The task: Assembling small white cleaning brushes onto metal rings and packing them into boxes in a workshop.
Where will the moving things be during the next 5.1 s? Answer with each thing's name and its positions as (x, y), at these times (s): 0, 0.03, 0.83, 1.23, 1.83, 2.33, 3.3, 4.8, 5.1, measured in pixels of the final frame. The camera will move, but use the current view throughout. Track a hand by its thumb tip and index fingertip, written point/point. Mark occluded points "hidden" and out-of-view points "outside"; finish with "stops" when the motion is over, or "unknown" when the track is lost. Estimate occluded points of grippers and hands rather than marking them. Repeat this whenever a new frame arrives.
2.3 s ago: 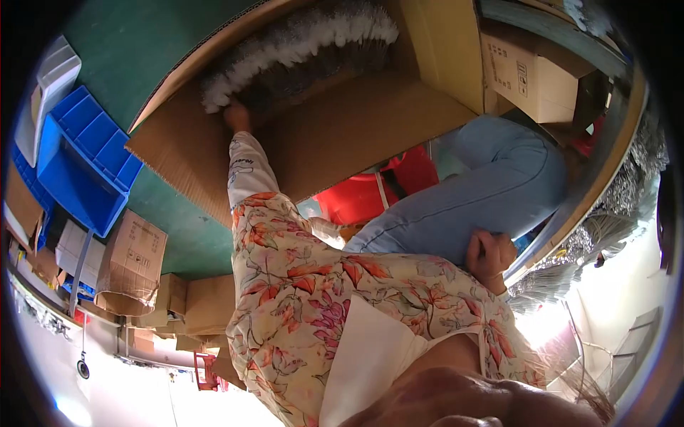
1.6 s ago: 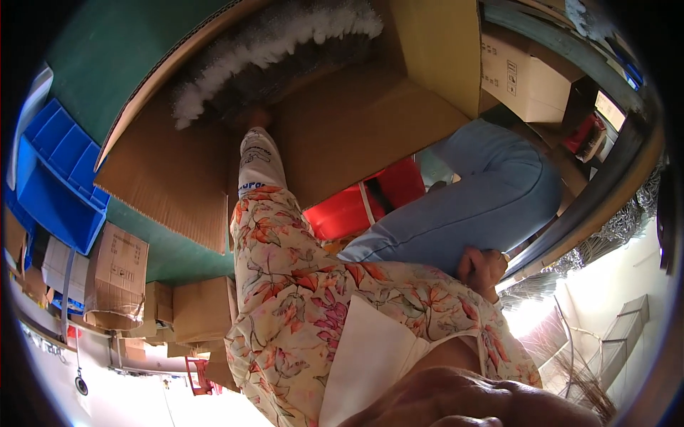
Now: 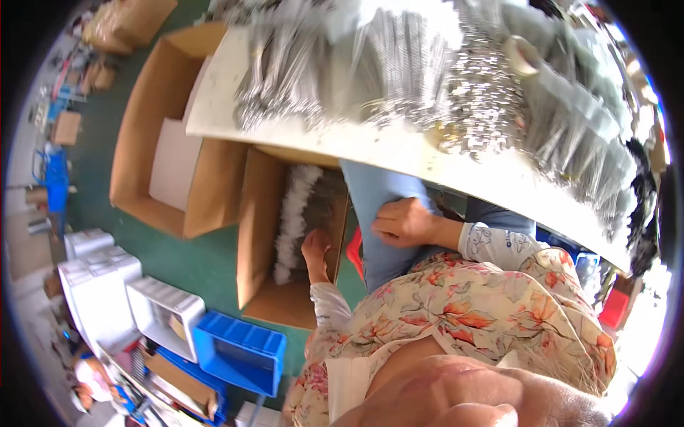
bunch of white wire brushes: hidden hidden hidden hidden outside hidden hidden (573, 234) (617, 215)
left hand: (322, 231)/(325, 231) (319, 224)/(323, 225) outside outside outside outside unknown
right hand: (387, 225)/(384, 221) (385, 225)/(383, 222) (588, 22)/(586, 26) (558, 19)/(558, 24) (595, 34)/(593, 31) (586, 37)/(586, 39) unknown

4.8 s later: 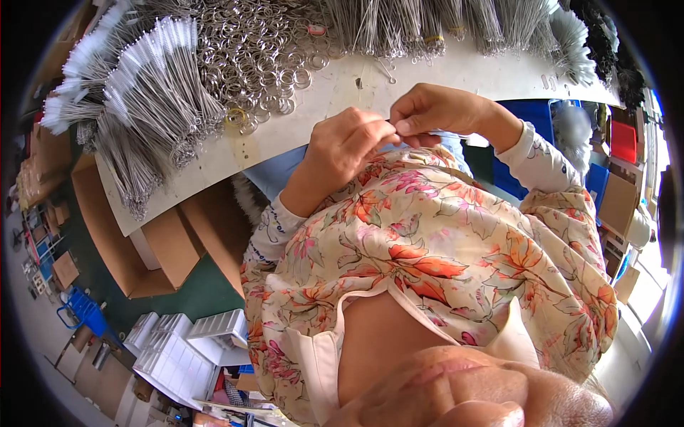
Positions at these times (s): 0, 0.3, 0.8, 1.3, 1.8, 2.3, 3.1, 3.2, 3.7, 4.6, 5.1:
bunch of white wire brushes: (401, 132) (501, 60) (345, 54) (421, 41) (328, 77) (385, 76) (367, 79) stops
metal ring: hidden (314, 62) (303, 46) (300, 75) (290, 66) (296, 103) (293, 112) stops
bunch of small white wire brushes: hidden hidden hidden hidden hidden hidden (112, 111) (67, 144) (120, 138) (65, 177) (76, 145)
left hand: (391, 137)/(387, 125) (315, 70)/(312, 58) (293, 40)/(293, 40) (297, 85)/(294, 56) (283, 80)/(271, 50) (183, 73)/(170, 74) (110, 113)/(112, 107) (99, 133)/(102, 135) (134, 138)/(129, 145) (83, 188)/(84, 176) (89, 162)/(103, 147)
right hand: (396, 129)/(403, 141) (429, 77)/(431, 75) (331, 50)/(325, 46) (333, 103)/(316, 95) (305, 57)/(300, 69) (315, 110)/(305, 107) outside outside outside (576, 1)/(569, 3) (547, 12)/(552, 15)

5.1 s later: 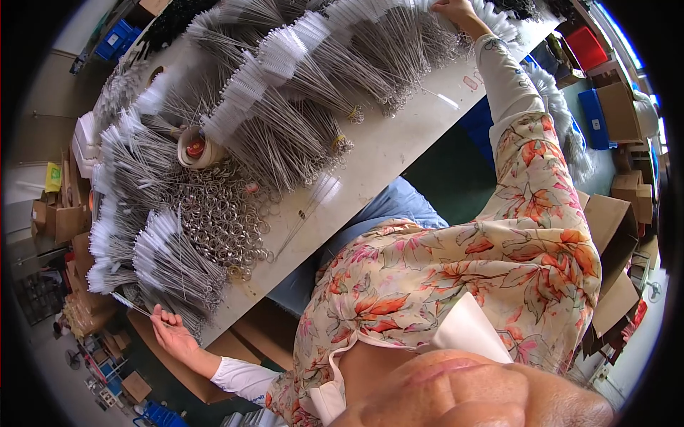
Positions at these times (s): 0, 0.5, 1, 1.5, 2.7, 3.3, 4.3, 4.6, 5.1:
bunch of white wire brushes: (307, 210) (307, 210) hidden hidden (310, 213) (285, 253) (264, 258) (269, 257) (264, 278)
metal ring: (269, 257) hidden hidden hidden (250, 265) (244, 272) (225, 269) (234, 268) (232, 287)
bunch of small white wire brushes: (134, 305) (162, 217) (284, 245) (265, 249) (295, 235) (284, 258) (258, 266) (263, 266) (259, 290)
left hand: (149, 315)/(154, 302) (225, 217)/(214, 199) (274, 208)/(261, 206) (294, 281)/(229, 223) (243, 266)/(237, 256) (244, 270)/(235, 261) (228, 267)/(213, 258) (229, 264)/(221, 254) (224, 291)/(229, 280)
right hand: (441, 5)/(448, 2) (263, 91)/(246, 91) (255, 171)/(241, 184) (267, 252)/(266, 253) (274, 257)/(270, 255) (265, 265)/(273, 268) (238, 263)/(237, 257) (243, 263)/(241, 256) (247, 280)/(244, 276)

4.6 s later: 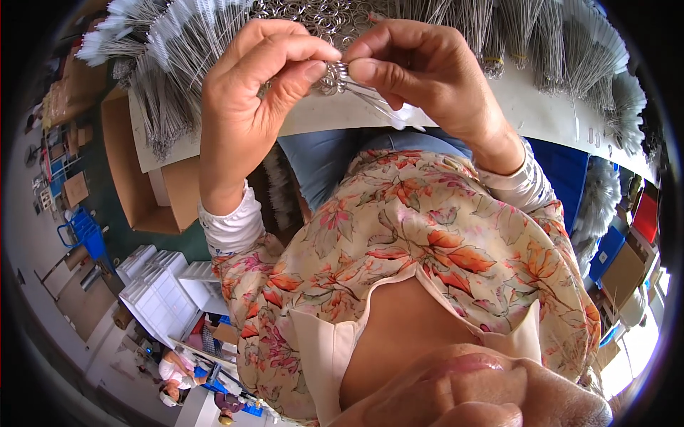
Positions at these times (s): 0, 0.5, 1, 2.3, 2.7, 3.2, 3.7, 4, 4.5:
bunch of white wire brushes: (372, 98) (346, 126) (267, 160) (332, 209) hidden hidden hidden hidden hidden
metal ring: (333, 73) (318, 91) (230, 133) hidden hidden hidden hidden hidden hidden
bunch of small white wire brushes: (374, 100) (349, 128) (270, 161) (332, 209) hidden hidden hidden hidden hidden
left hand: (322, 64)/(324, 42) (293, 93)/(309, 84) (198, 144)/(216, 132) (348, 190)/(347, 193) (292, 206)/(294, 201) outside outside outside outside
right hand: (352, 75)/(347, 67) (348, 101)/(337, 94) (290, 124)/(286, 109) (424, 112)/(418, 111) (392, 127)/(386, 126) unknown

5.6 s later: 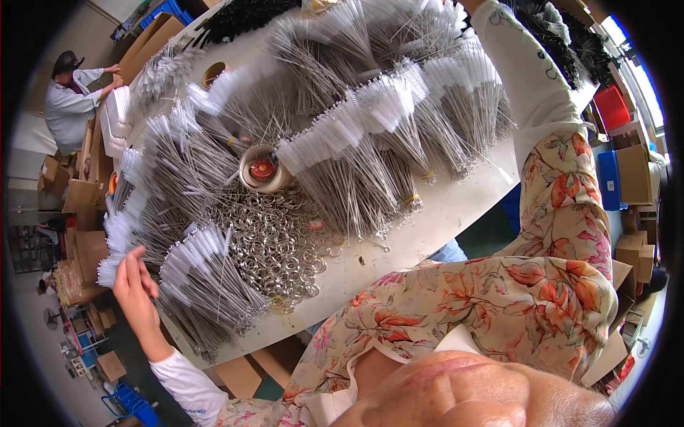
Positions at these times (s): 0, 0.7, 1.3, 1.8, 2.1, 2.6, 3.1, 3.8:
bunch of white wire brushes: (126, 240) (150, 271) (255, 222) (389, 256) (459, 166) (418, 241) (361, 267) (335, 297)
metal ring: hidden hidden hidden hidden hidden (349, 235) (326, 250) (315, 281)
left hand: (128, 256)/(139, 247) (180, 289)/(197, 282) (301, 230)/(297, 214) (384, 265)/(380, 262) (379, 274)/(373, 263) (355, 254)/(347, 249) (316, 275)/(321, 270) (318, 310)/(307, 303)
right hand: outside outside (264, 242)/(258, 235) (375, 212)/(357, 222) (424, 220)/(417, 219) (408, 253)/(403, 253) (356, 278)/(350, 274) (335, 312)/(329, 309)

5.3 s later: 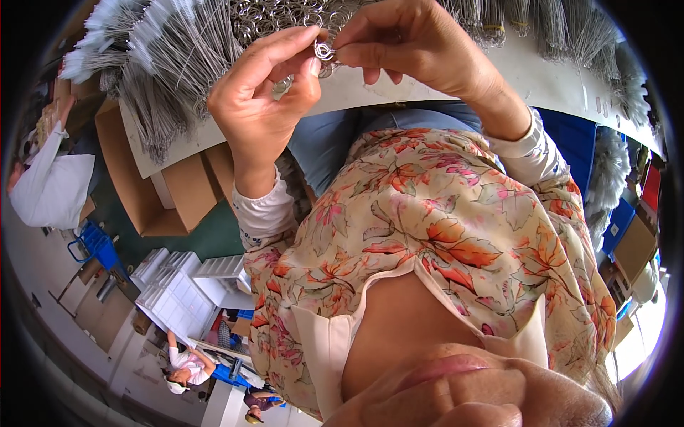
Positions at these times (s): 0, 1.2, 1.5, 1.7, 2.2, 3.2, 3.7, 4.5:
bunch of white wire brushes: (347, 53) (411, 64) (411, 64) (411, 64) (411, 64) (411, 64) (411, 64) hidden
metal ring: (320, 51) (324, 84) (324, 84) (324, 84) (324, 84) (324, 84) (324, 84) hidden
bunch of small white wire brushes: hidden hidden hidden hidden (123, 100) (113, 123) (101, 87) (445, 61)
left hand: (312, 59)/(306, 28) (208, 17)/(197, 25) outside (93, 31)/(111, 15) (142, 101)/(139, 105) (125, 139)/(133, 131) (119, 108)/(134, 90) (439, 43)/(457, 26)
right hand: (343, 56)/(335, 56) outside outside outside (591, 69)/(596, 70) unknown

